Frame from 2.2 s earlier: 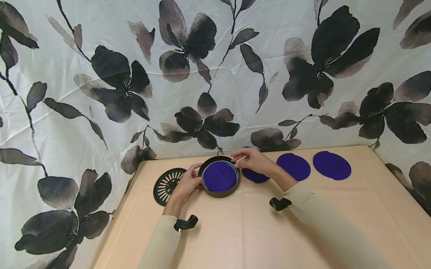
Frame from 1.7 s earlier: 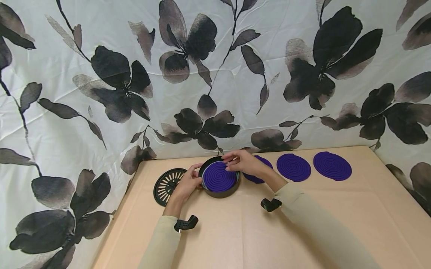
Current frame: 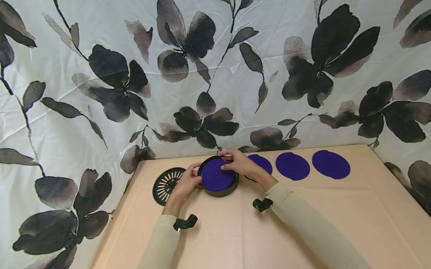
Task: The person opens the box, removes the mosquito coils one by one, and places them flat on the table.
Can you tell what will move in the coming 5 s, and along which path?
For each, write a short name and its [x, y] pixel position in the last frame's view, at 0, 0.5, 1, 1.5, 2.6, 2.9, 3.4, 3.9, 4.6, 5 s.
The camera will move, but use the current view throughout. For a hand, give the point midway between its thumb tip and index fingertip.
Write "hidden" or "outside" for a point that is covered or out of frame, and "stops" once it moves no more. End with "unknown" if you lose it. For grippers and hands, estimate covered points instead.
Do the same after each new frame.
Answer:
purple mosquito coil: [218, 175] [217, 172] [218, 172] [220, 170] [238, 175] [245, 176] [254, 180] [258, 189] [260, 200] [260, 201]
right hand: [218, 162] [221, 167] [222, 168] [226, 165] [245, 170] [252, 171] [260, 175] [264, 182] [266, 193] [265, 193]

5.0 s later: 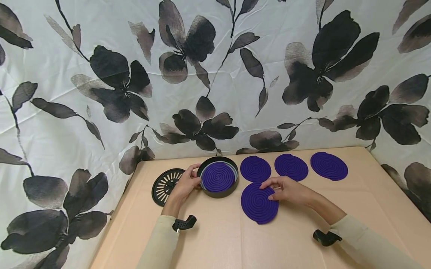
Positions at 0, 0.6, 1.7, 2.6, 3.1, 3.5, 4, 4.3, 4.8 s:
purple mosquito coil: [260, 203] [259, 206] [259, 207] [256, 211] stops
right hand: [265, 195] [266, 196] [267, 195] [257, 187] [247, 179] [240, 174] [233, 171] [227, 173] [222, 171]

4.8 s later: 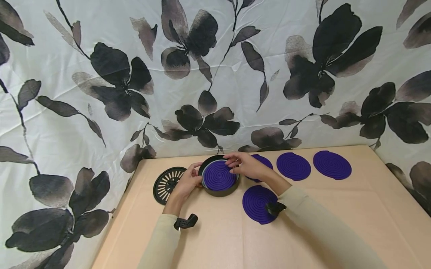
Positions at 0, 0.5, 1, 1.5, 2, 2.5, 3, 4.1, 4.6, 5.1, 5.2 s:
purple mosquito coil: [220, 176] [220, 176] [220, 172] [219, 174] [219, 176] [218, 173] [219, 168] [221, 167] [224, 164] [228, 163] [231, 163]
right hand: [227, 165] [222, 161] [217, 164] [217, 167] [217, 168] [216, 162] [221, 157] [227, 163] [230, 158] [236, 157] [237, 157]

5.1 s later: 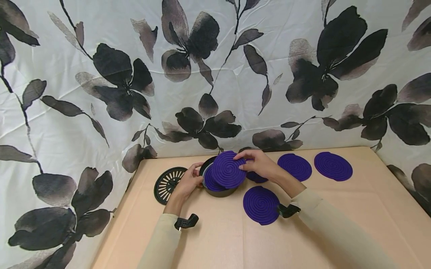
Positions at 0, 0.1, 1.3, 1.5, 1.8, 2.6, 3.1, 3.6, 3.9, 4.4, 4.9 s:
purple mosquito coil: [228, 170] [230, 170] [253, 187] [256, 186] [263, 189] [267, 211] [279, 201] [287, 204] [293, 212] [296, 215] [302, 202]
right hand: [236, 164] [237, 164] [265, 172] [270, 173] [277, 174] [296, 187] [305, 188] [313, 192] [315, 193] [318, 199] [317, 194]

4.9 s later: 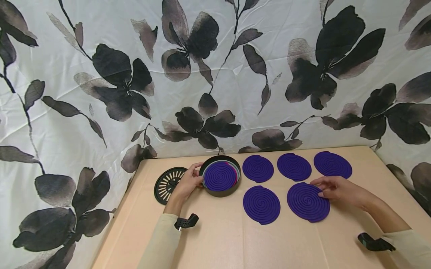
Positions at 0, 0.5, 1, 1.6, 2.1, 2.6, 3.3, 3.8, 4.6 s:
right hand: [316, 191] [318, 184] [306, 176] [282, 170] [263, 168] [248, 165] [232, 163] [224, 168] [217, 171]

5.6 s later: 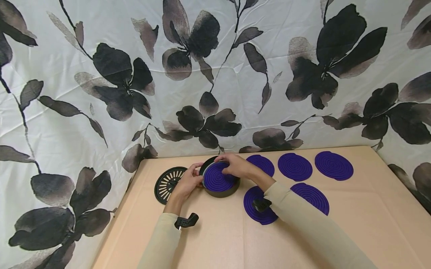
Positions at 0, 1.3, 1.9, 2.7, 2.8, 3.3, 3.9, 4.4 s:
purple mosquito coil: [220, 176] [217, 178] [218, 177] [223, 170] [225, 169] [236, 170] [251, 173] [264, 173]
right hand: [218, 167] [218, 166] [221, 172] [228, 165] [229, 164] [241, 163] [257, 166] [272, 164]

